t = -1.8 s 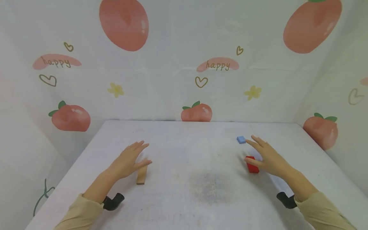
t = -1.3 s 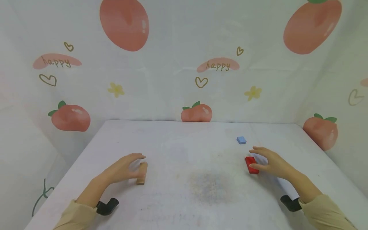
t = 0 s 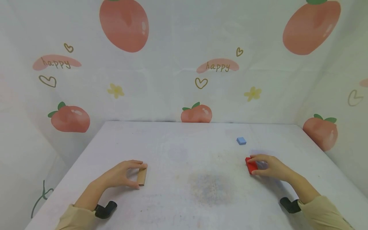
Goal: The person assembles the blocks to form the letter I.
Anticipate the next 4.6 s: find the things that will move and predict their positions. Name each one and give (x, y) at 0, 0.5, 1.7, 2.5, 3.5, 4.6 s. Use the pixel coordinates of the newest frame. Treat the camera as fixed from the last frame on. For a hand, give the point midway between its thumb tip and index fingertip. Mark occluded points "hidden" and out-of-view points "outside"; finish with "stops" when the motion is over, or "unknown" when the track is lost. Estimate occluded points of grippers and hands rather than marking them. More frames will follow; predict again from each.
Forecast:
long natural wooden block: (142, 175) (142, 175) (152, 170) (165, 165) (181, 163) (197, 160)
left hand: (141, 178) (141, 178) (150, 172) (163, 168) (180, 166) (196, 163)

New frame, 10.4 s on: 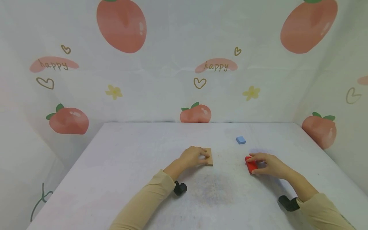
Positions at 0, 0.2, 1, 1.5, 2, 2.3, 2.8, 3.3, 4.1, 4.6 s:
red rectangular block: (251, 165) (252, 165) (252, 165) (251, 165) (250, 164) (248, 164) (243, 164) (236, 165) (230, 168) (227, 170)
right hand: (249, 169) (251, 166) (253, 167) (253, 168) (252, 166) (249, 165) (244, 166) (238, 167) (231, 170) (228, 171)

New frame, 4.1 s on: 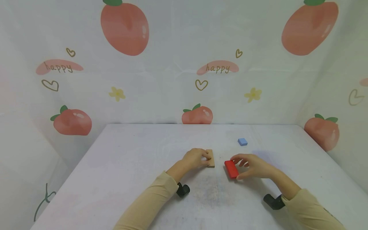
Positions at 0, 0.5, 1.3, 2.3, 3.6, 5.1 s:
red rectangular block: (232, 169) (229, 171) (224, 173) (221, 175) (217, 178) (213, 176)
right hand: (232, 171) (230, 173) (225, 174) (222, 177) (218, 179) (214, 178)

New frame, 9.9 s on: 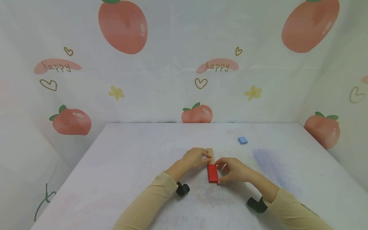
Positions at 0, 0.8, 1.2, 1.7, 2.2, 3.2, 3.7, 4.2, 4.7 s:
left hand: (209, 161) (210, 162) (211, 166) (211, 169) stops
right hand: (215, 175) (220, 168) (231, 155) (243, 146) (247, 143) (245, 140) stops

